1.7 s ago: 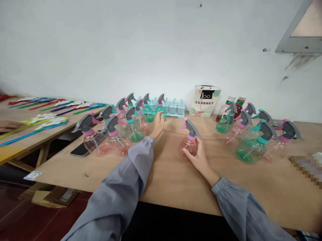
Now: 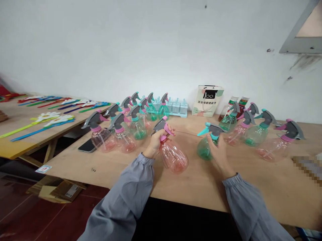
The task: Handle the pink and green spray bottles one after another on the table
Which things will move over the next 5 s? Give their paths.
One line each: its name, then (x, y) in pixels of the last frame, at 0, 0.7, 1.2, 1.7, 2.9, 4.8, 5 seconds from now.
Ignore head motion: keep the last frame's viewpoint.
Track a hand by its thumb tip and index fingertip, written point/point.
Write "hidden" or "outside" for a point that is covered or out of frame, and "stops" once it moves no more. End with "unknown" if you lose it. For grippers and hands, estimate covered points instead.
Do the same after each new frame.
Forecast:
pink spray bottle: (172, 151) (172, 153) (169, 152) (168, 147) (160, 114) stops
green spray bottle: (207, 145) (206, 145) (206, 145) (206, 145) (205, 145) (180, 153) (178, 155)
pink spray bottle: (239, 132) (239, 132) (239, 132) (239, 132) (239, 132) (235, 130) (216, 138)
left hand: (169, 133)/(170, 132) (168, 133)/(170, 133) (170, 134)/(172, 132) (168, 131)/(170, 129) (168, 115)/(155, 109) (179, 135)/(181, 129) (173, 136)/(173, 132)
right hand: (207, 135)/(210, 136) (206, 136)/(210, 135) (206, 136)/(210, 137) (206, 136)/(211, 137) (204, 140)/(208, 136) (227, 130)/(239, 129) (211, 139)/(219, 133)

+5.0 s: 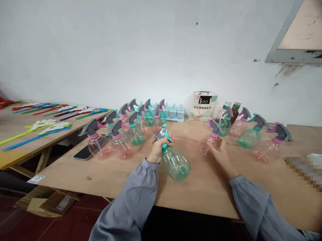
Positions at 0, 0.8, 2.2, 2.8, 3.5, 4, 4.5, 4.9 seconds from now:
green spray bottle: (174, 159) (173, 160) (151, 143) (151, 132) stops
pink spray bottle: (211, 141) (200, 147) (200, 147) (200, 146) (191, 145) (177, 153) (177, 152) (178, 156)
green spray bottle: (224, 124) (224, 124) (224, 124) (224, 124) (224, 124) (223, 124) (218, 128) (200, 145)
left hand: (169, 141)/(170, 137) (168, 142)/(169, 138) (155, 130)/(155, 131) (155, 128)/(147, 125) (200, 151)/(186, 127) (181, 138)/(180, 134) (175, 137)/(176, 132) (173, 139)/(175, 135)
right hand: (207, 142)/(215, 136) (197, 149)/(204, 140) (197, 149)/(205, 140) (197, 149)/(204, 140) (185, 158)/(193, 144) (219, 127)/(231, 124) (213, 130)/(224, 125) (198, 150)/(205, 138)

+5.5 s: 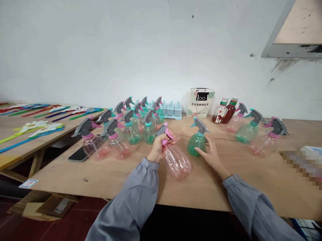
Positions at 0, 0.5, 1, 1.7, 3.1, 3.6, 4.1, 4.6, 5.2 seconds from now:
pink spray bottle: (176, 158) (177, 159) (174, 157) (161, 147) (144, 143) stops
green spray bottle: (197, 142) (197, 142) (197, 141) (197, 141) (189, 149) (175, 150) (177, 149) (179, 149) (181, 150)
pink spray bottle: (266, 143) (266, 143) (266, 143) (266, 143) (266, 143) (266, 143) (240, 139) (205, 142) (205, 141)
left hand: (170, 139)/(171, 135) (170, 139)/(172, 134) (166, 137)/(165, 132) (159, 133)/(160, 130) (202, 142)/(187, 126) (182, 135)/(181, 131) (176, 134)/(179, 129) (171, 134)/(170, 131) (174, 136)/(174, 132)
right hand: (195, 147)/(202, 135) (196, 146)/(203, 135) (196, 147)/(203, 135) (196, 147)/(202, 135) (184, 159)/(191, 142) (273, 139)/(299, 135) (230, 142)/(242, 134) (198, 147)/(209, 136) (199, 146)/(210, 136)

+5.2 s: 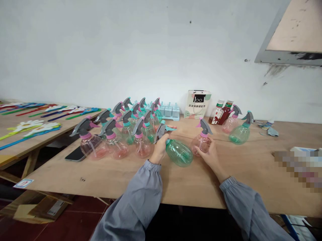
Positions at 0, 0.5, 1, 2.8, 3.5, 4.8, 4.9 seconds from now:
green spray bottle: (177, 149) (179, 153) (178, 152) (172, 118) (173, 114) (177, 114) (177, 114)
pink spray bottle: (202, 142) (201, 142) (201, 142) (200, 143) (199, 143) (177, 156) (178, 154)
green spray bottle: (241, 132) (241, 132) (241, 132) (241, 132) (241, 132) (207, 137) (203, 139)
left hand: (171, 136)/(172, 132) (174, 139)/(174, 136) (170, 138)/(171, 136) (176, 124)/(164, 122) (179, 119)/(177, 118) (180, 134)/(179, 135) (178, 135)/(177, 137)
right hand: (195, 147)/(206, 137) (195, 147)/(206, 137) (195, 147)/(206, 137) (195, 149)/(204, 138) (191, 151)/(203, 140) (204, 139)/(209, 133) (200, 141)/(205, 134)

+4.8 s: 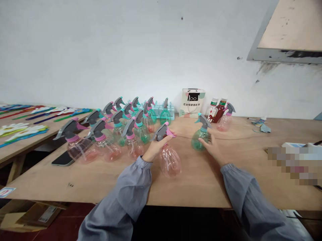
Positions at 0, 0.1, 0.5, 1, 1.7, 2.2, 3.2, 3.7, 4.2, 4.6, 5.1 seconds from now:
pink spray bottle: (170, 157) (170, 154) (168, 155) (167, 150) (165, 150) (162, 129) (164, 119) stops
green spray bottle: (201, 136) (197, 137) (193, 139) (193, 139) (193, 140) (193, 139) (175, 145) (171, 151) (168, 153) stops
pink spray bottle: (225, 120) (225, 120) (225, 120) (225, 120) (225, 120) (225, 120) (225, 120) (226, 120) (215, 131) (204, 143) (201, 142)
left hand: (172, 134)/(172, 134) (171, 135)/(170, 136) (170, 139)/(172, 140) (168, 138)/(169, 134) (167, 140)/(171, 138) (168, 133)/(160, 127) (188, 139)/(177, 124) (179, 141)/(174, 127) (177, 143)/(175, 131) (173, 138)/(173, 130) (162, 136)/(165, 136)
right hand: (199, 138)/(204, 131) (195, 139)/(200, 132) (191, 142)/(195, 133) (191, 142)/(195, 133) (190, 142)/(194, 133) (190, 142)/(195, 133) (179, 157)/(180, 145) (221, 122)/(237, 120) unknown

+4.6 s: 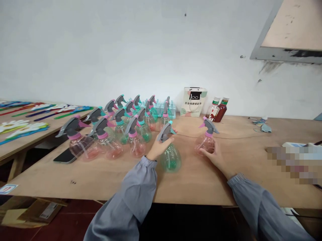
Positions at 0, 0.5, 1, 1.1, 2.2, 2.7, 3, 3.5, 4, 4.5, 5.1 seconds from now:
green spray bottle: (171, 153) (170, 154) (171, 158) (171, 157) (167, 149) (164, 138) (164, 132) stops
pink spray bottle: (206, 142) (203, 141) (202, 141) (203, 141) (202, 141) (202, 141) (202, 142) (196, 147) (184, 151) (189, 148) (193, 146)
left hand: (175, 137)/(176, 129) (164, 135)/(167, 134) (166, 138)/(169, 135) (165, 137)/(167, 135) (166, 134)/(167, 130) (170, 131)/(166, 129) (169, 126)/(162, 125) (192, 148)/(182, 130) (191, 143)/(182, 131) (194, 154)/(183, 134) (174, 138)/(164, 128)
right hand: (200, 148)/(209, 137) (197, 149)/(206, 138) (197, 149)/(205, 137) (197, 149)/(205, 137) (197, 149)/(204, 137) (197, 149)/(204, 138) (196, 149)/(204, 138) (188, 158)/(196, 144) (177, 167)/(185, 144) (186, 161)/(190, 139) (188, 132)/(184, 127)

